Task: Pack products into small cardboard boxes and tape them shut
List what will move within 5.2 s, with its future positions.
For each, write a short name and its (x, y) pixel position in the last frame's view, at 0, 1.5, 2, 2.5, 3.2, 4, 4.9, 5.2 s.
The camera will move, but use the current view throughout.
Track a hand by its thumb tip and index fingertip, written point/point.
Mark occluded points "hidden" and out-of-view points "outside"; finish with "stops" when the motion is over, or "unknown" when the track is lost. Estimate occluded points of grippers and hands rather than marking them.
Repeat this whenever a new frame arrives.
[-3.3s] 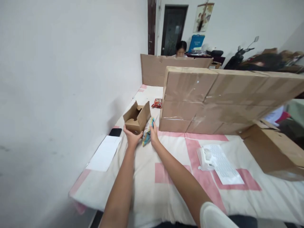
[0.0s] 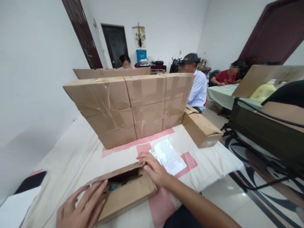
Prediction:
small cardboard box: (124, 191) (108, 169) stops
right hand: (144, 169)/(138, 163) (157, 161)/(162, 166) (159, 168)/(168, 175) (161, 170)/(170, 180) (162, 173)/(171, 182) (161, 172)/(169, 182) (161, 173)/(168, 181) (161, 177)/(165, 184)

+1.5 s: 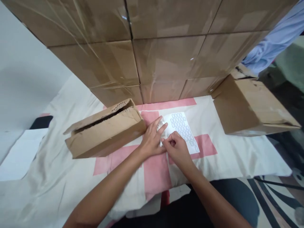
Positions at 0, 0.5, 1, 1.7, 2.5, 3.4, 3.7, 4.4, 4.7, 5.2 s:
left hand: (168, 143)/(168, 124) (171, 146)/(166, 125) (172, 150)/(168, 127) (172, 149)/(168, 127) (169, 148)/(167, 124) (166, 147)/(167, 128) (166, 148)/(166, 128) (160, 150)/(164, 146) (155, 140)/(153, 141) (151, 132)/(150, 135)
right hand: (164, 139)/(169, 146) (164, 149)/(174, 161) (166, 151)/(175, 165) (167, 155)/(176, 168) (165, 154)/(173, 168) (165, 153)/(172, 164) (164, 156)/(167, 165) (161, 156)/(166, 168) (156, 148)/(160, 157) (174, 151)/(177, 135)

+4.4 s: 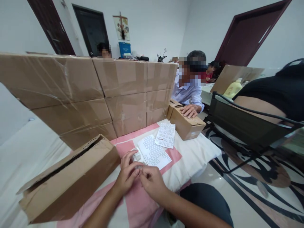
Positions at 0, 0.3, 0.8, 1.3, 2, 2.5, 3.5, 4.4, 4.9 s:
left hand: (138, 169)/(142, 165) (132, 161)/(131, 165) (128, 156)/(127, 160) (132, 158)/(129, 162) (140, 167)/(139, 172) (140, 166)/(139, 171) (128, 156)/(127, 162) (131, 159)/(130, 164) (127, 155)/(126, 162)
right hand: (140, 173)/(146, 182) (134, 169)/(139, 175) (150, 166)/(149, 151) (141, 160)/(143, 142) (150, 173)/(148, 175) (153, 161)/(153, 169) (157, 159)/(156, 162) (135, 162)/(135, 160) (142, 158)/(139, 157)

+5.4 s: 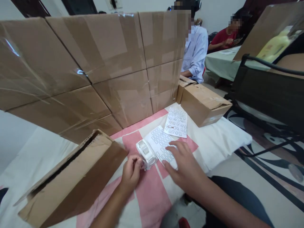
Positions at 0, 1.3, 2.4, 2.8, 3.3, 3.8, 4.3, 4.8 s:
small cardboard box: (74, 179) (74, 179) (104, 192) (104, 196) (100, 204) stops
strip of clear tape: hidden hidden (108, 162) (107, 164) (101, 173) (97, 172) (98, 169) (94, 168)
left hand: (139, 160)/(141, 163) (41, 198)/(32, 179) (106, 172)/(105, 170) (105, 172)/(103, 159) (104, 180)/(108, 175) (90, 180)/(96, 173) (95, 175)/(90, 183) (80, 184)/(75, 190)
right hand: (164, 162)/(164, 153) (133, 177)/(136, 183) (103, 167)/(112, 170) (107, 171)/(110, 171) (99, 178)/(112, 173) (100, 177)/(99, 165) (110, 165)/(110, 162) (105, 159)/(109, 161)

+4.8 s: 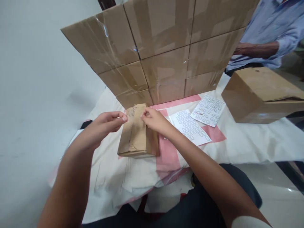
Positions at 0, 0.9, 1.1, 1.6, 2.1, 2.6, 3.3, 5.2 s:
sheet of blue-bordered labels: (190, 128) (190, 128) (190, 128) (184, 126) (189, 125) (193, 133) (194, 129) (191, 125)
strip of clear tape: (134, 118) (137, 125) (132, 124) (131, 121) stops
left hand: (130, 119)/(126, 123) (135, 127)/(125, 122) (129, 125)/(123, 121) (138, 149)/(144, 146) (202, 150)/(197, 136) (198, 151)/(193, 132) (192, 145)/(194, 134) (184, 138)/(187, 138)
right hand: (141, 116)/(143, 118) (142, 122)/(145, 119) (153, 121)/(154, 119) (182, 135)/(194, 126) (194, 125)/(198, 118) (190, 138)/(187, 137) (190, 143)/(195, 137) (198, 115)/(199, 111)

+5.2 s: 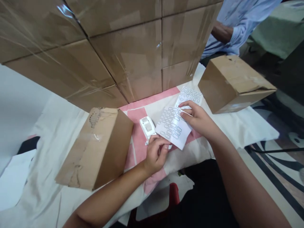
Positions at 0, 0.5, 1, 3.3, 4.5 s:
small cardboard box: (97, 149) (97, 149) (97, 149) (96, 175) (90, 185)
sheet of blue-bordered labels: (173, 126) (169, 109) (168, 111) stops
left hand: (167, 145)/(170, 144) (168, 148)/(175, 148) (166, 144)/(166, 140) unknown
right hand: (180, 113)/(180, 108) (181, 110)/(180, 104) (168, 137)/(170, 142) (132, 179)/(123, 171) (112, 218)/(120, 149)

